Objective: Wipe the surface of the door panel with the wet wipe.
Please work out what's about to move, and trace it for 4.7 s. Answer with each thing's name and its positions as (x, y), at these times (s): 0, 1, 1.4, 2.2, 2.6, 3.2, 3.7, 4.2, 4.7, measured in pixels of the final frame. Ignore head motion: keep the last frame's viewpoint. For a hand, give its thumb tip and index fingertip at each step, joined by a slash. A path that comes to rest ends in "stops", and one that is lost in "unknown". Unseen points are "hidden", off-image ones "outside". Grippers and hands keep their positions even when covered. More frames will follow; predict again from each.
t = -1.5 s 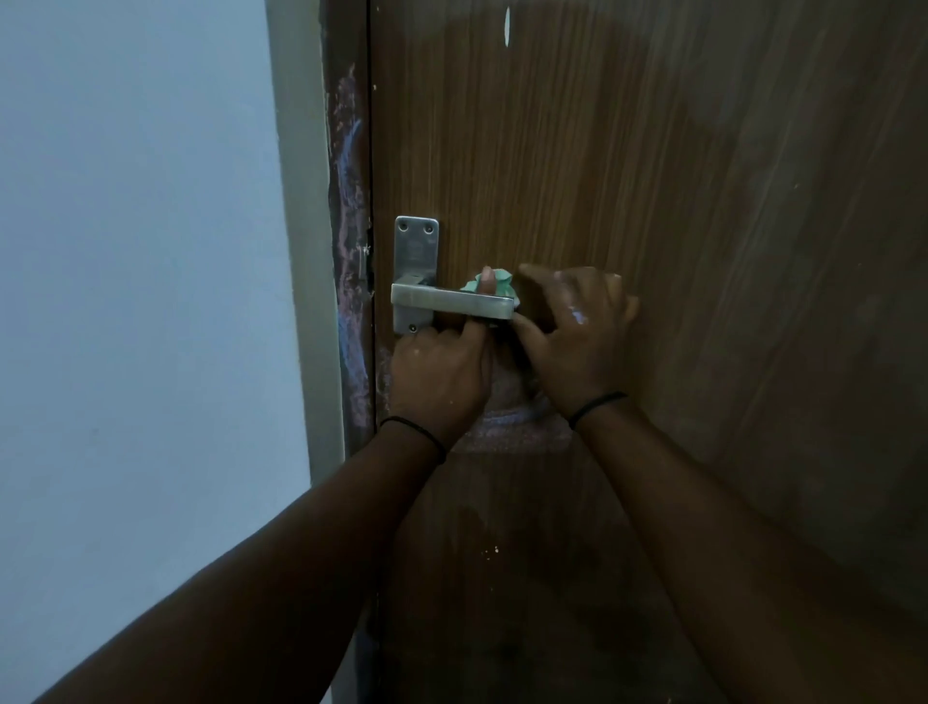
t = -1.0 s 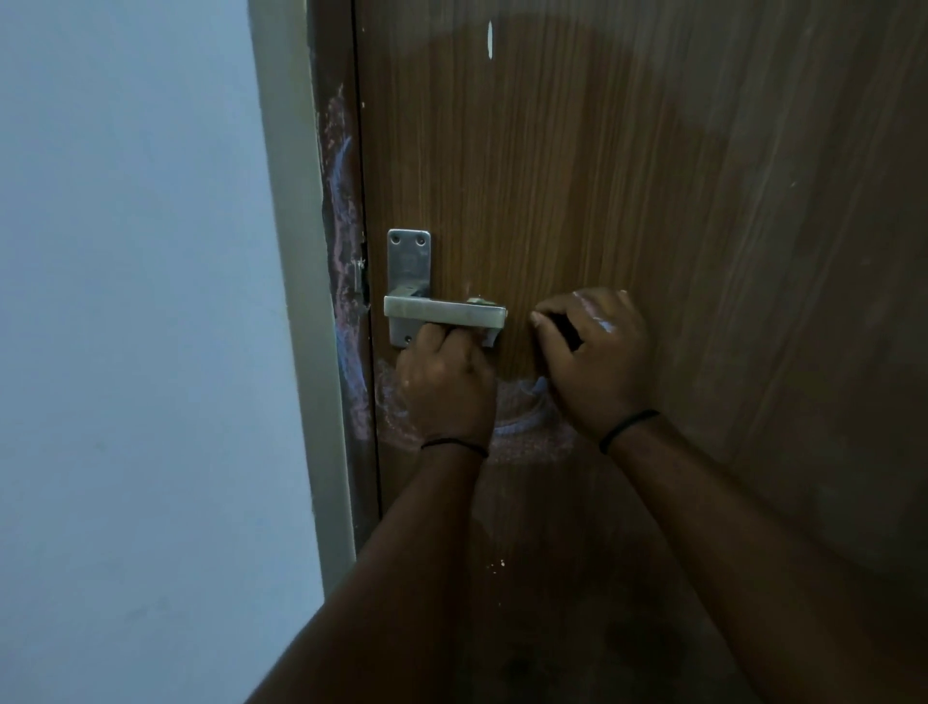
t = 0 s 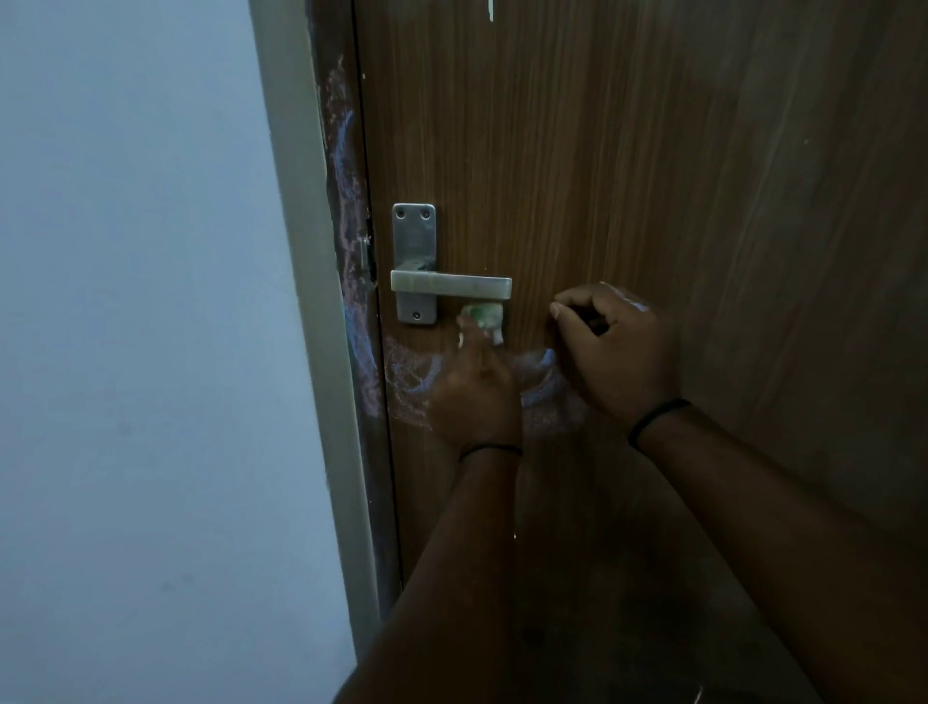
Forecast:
crumpled green and white wet wipe: (484, 321) (504, 330) (510, 358) (534, 340) (549, 336) (494, 387) (558, 416) (579, 400) (500, 432)
left hand: (481, 335)/(469, 318) (477, 341)/(478, 337) (481, 371)/(475, 378) (465, 329)/(444, 270) (435, 291)/(424, 244) (431, 288)/(427, 241) (433, 291)/(426, 246) (447, 450)/(440, 454) (473, 448)/(445, 493)
right hand: (565, 303)/(559, 303) (533, 338)/(533, 333) (530, 344)/(524, 349) (547, 341)/(540, 333) (571, 345)/(567, 336) (509, 384)/(509, 387) (575, 427)/(566, 417) (589, 409)/(596, 400) (511, 440)/(514, 435)

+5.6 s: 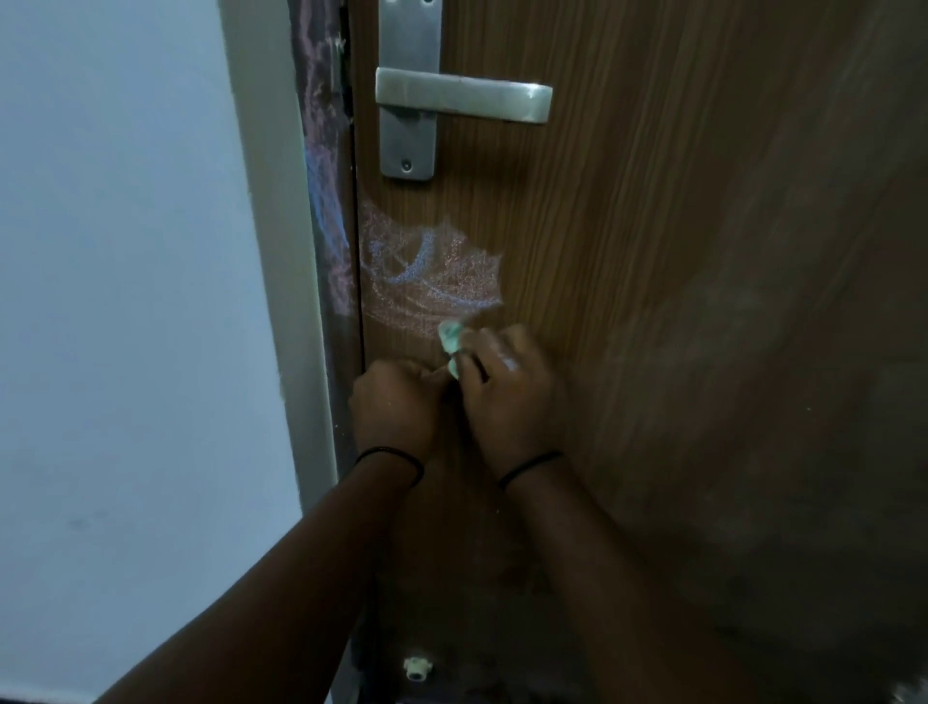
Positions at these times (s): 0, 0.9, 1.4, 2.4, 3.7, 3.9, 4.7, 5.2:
crumpled green and white wet wipe: (452, 343) (495, 253) (397, 314) (404, 253) (373, 208) (375, 231) (377, 293) (344, 309)
left hand: (457, 361)/(439, 402) (431, 355)/(419, 391) (416, 369)/(411, 394) (410, 289)/(393, 250) (365, 212)/(365, 220) (368, 236)/(363, 237) (366, 305)/(378, 303) (333, 303)/(352, 322)
right hand: (468, 349)/(468, 341) (506, 261)/(522, 233) (418, 322)/(415, 294) (438, 261)/(419, 243) (565, 117)/outside (565, 115)/outside (561, 118)/outside (564, 115)/outside

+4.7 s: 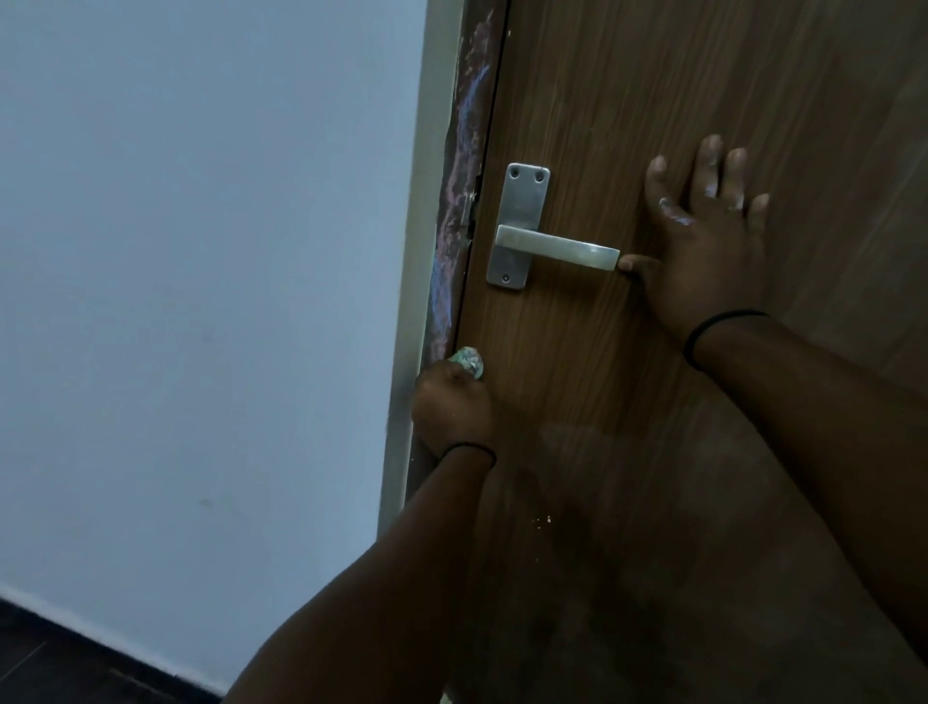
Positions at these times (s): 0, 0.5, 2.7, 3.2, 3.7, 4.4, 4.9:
crumpled green and white wet wipe: (467, 361) (439, 370) (437, 258) (448, 216) (460, 170) (451, 248) (442, 192)
left hand: (458, 371)/(466, 369) (433, 365)/(443, 380) (445, 250)/(436, 256) unknown

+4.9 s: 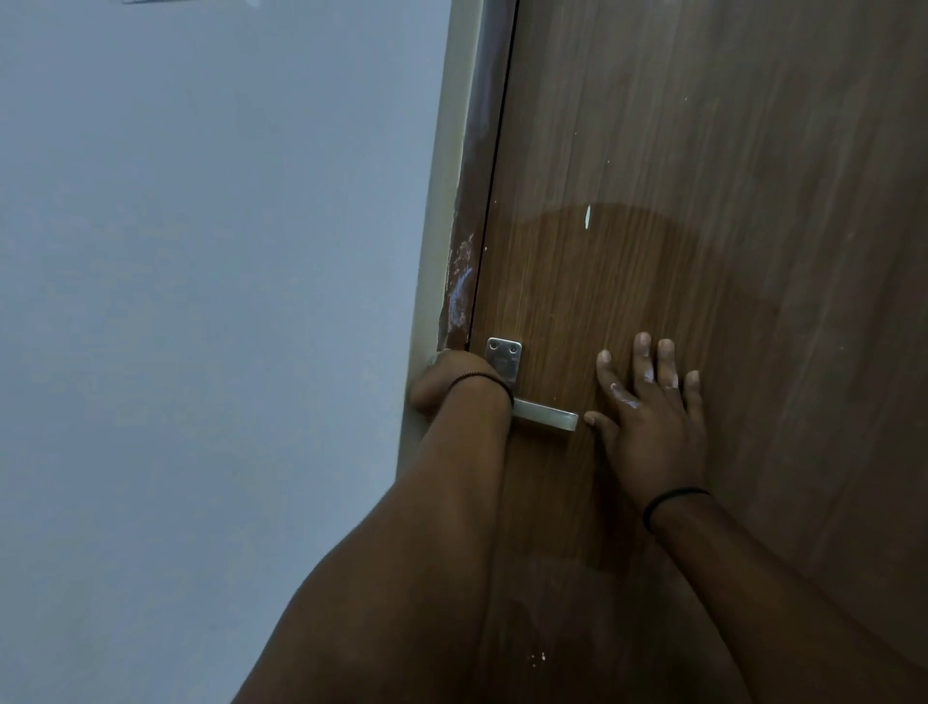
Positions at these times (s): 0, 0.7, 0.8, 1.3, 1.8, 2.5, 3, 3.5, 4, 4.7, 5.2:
crumpled green and white wet wipe: (436, 357) (475, 234) (456, 276) (475, 256) (483, 269) (474, 310) (468, 337) (474, 343) (511, 335) (501, 369) (509, 351)
left hand: (460, 371)/(445, 373) (472, 247)/(473, 239) (461, 290)/(465, 280) (473, 268)/(481, 260) (477, 277)/(483, 269) (452, 376)/(454, 375) (464, 350)/(469, 338) (471, 353)/(471, 340) (498, 328)/(504, 333) (452, 375)/(465, 381) (449, 389)/(463, 388)
right hand: (596, 412)/(611, 355) (596, 413)/(611, 358) (596, 413)/(611, 356) (597, 415)/(612, 359) (597, 412)/(611, 359) (597, 412)/(611, 358) (597, 412)/(611, 359) (596, 413)/(609, 358) (545, 366)/(538, 313) (516, 370)/(513, 375) (519, 347)/(516, 348)

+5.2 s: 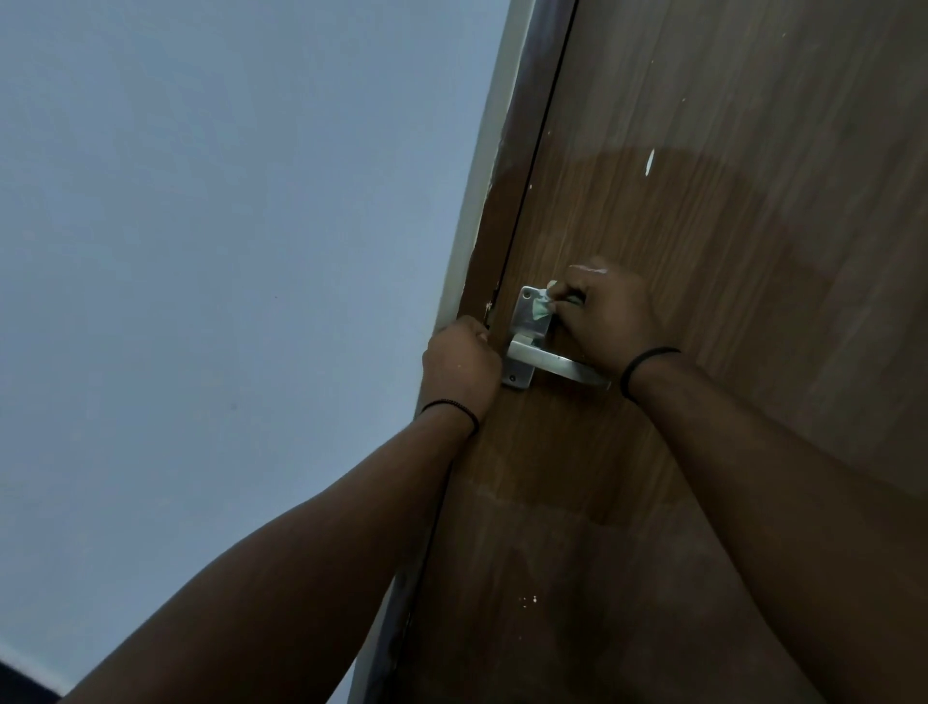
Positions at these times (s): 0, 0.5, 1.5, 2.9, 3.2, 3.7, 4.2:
crumpled green and white wet wipe: (545, 302) (519, 289) (573, 316) (509, 349) (510, 348) (620, 422) (526, 388)
left hand: (474, 337)/(488, 336) (473, 354)/(484, 350) (466, 371)/(476, 365) (456, 328)/(507, 348) (437, 346)/(475, 355) (456, 367)/(483, 394) (496, 384)/(504, 394)
right hand: (557, 298)/(552, 299) (532, 285)/(523, 286) (573, 310)/(565, 299) (521, 355)/(520, 351) (533, 357)/(531, 352) (635, 425)/(632, 425) (529, 393)/(535, 384)

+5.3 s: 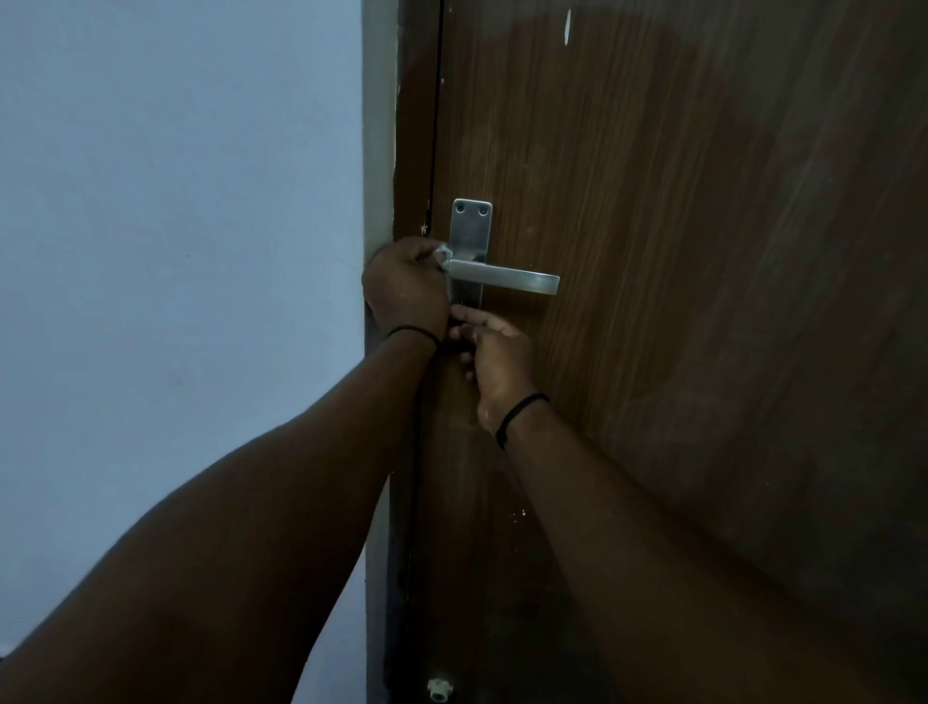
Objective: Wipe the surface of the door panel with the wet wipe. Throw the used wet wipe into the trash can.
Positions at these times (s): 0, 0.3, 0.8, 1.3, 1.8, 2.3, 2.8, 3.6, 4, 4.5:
crumpled green and white wet wipe: (442, 257) (446, 311) (459, 283) (497, 321) (467, 307) (463, 357) (463, 165) (578, 368) (518, 431) (532, 366)
left hand: (435, 254)/(442, 244) (439, 295)/(441, 295) (442, 292)/(451, 286) (482, 323)/(486, 311) (415, 331)/(426, 324) (407, 347)/(421, 348) (420, 266)/(428, 271) (438, 320)/(444, 329) (461, 423)/(472, 429) (503, 355)/(514, 344)
right hand: (468, 332)/(454, 308) (490, 357)/(474, 341) (515, 363)/(495, 351) (510, 322)/(518, 314) (483, 292)/(486, 297) (471, 360)/(466, 367) (489, 182)/(482, 147) (595, 363)/(581, 361) (518, 428)/(511, 436) (522, 364)/(523, 373)

